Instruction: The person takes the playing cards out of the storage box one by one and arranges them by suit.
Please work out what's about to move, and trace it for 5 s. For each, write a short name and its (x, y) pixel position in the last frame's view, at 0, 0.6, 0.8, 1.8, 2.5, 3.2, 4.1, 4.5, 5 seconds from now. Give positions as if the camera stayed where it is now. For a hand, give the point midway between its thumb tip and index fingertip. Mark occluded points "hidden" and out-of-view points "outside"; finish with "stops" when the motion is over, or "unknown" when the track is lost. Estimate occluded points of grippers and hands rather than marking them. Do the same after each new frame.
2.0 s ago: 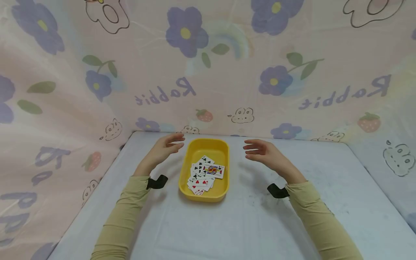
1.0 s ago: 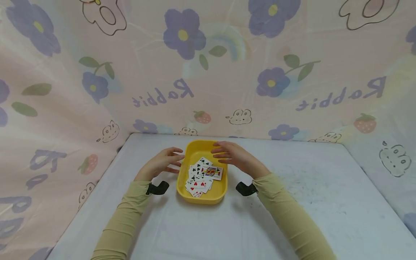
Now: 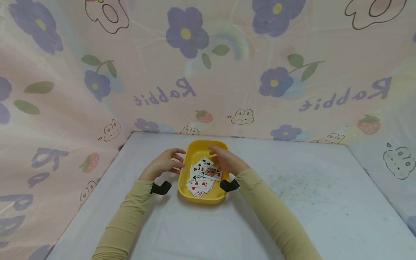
eight of clubs card: (203, 165) hidden hidden (203, 172) (224, 161) (240, 157) (244, 150) (239, 156) (237, 156)
jack of spades card: (211, 173) (204, 191) stops
right hand: (210, 151) (203, 168) (201, 171) (210, 166) (233, 154) (252, 155) (251, 159) (248, 161) (246, 162)

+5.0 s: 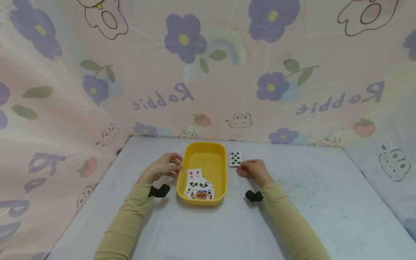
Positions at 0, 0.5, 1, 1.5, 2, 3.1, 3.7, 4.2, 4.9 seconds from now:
eight of hearts card: hidden hidden hidden hidden hidden (201, 170) (220, 158) (243, 149) (252, 159)
right hand: (244, 165) (244, 158) (215, 150) (201, 163) (199, 170) (209, 164) (233, 156) (255, 157) (262, 167)

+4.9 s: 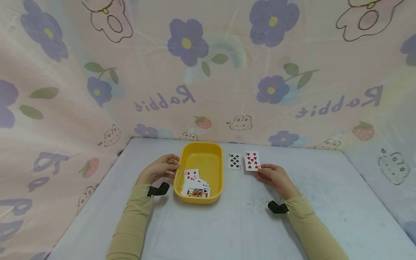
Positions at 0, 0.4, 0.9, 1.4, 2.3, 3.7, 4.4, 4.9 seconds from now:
three of hearts card: hidden hidden hidden hidden hidden (199, 181) (201, 167) (213, 158)
right hand: (262, 169) (263, 170) (260, 170) (260, 169) (241, 152) (196, 178) (211, 161) (226, 163)

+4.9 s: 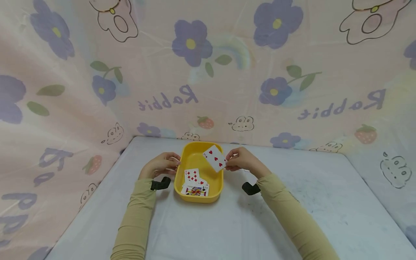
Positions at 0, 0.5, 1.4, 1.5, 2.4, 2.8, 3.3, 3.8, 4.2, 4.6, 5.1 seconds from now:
three of hearts card: (215, 158) (236, 158) (256, 177) (255, 179) (254, 184) stops
right hand: (228, 163) (246, 168) (265, 188) (265, 190) (264, 194) (264, 194) (249, 170) (202, 164) (196, 173) (197, 181) (200, 184)

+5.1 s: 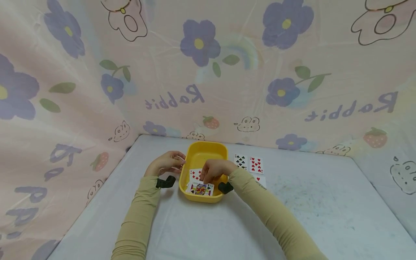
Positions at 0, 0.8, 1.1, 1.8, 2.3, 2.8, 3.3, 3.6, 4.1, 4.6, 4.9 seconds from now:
jack of spades card: (202, 189) (212, 165) (232, 158) (269, 158) (275, 165) stops
right hand: (205, 183) (219, 163) (241, 157) (277, 160) (284, 167) (285, 169) (285, 170) (285, 170) (285, 163) (236, 150) (213, 159)

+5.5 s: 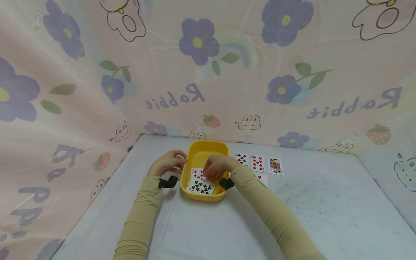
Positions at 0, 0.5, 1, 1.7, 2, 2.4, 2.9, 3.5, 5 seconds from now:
ten of clubs card: (202, 188) (202, 188) (202, 189) (206, 180) (211, 167) (231, 157) (245, 175) (243, 182) (241, 182)
right hand: (206, 176) (204, 181) (202, 184) (208, 173) (216, 163) (241, 156) (255, 174) (252, 181) (226, 157)

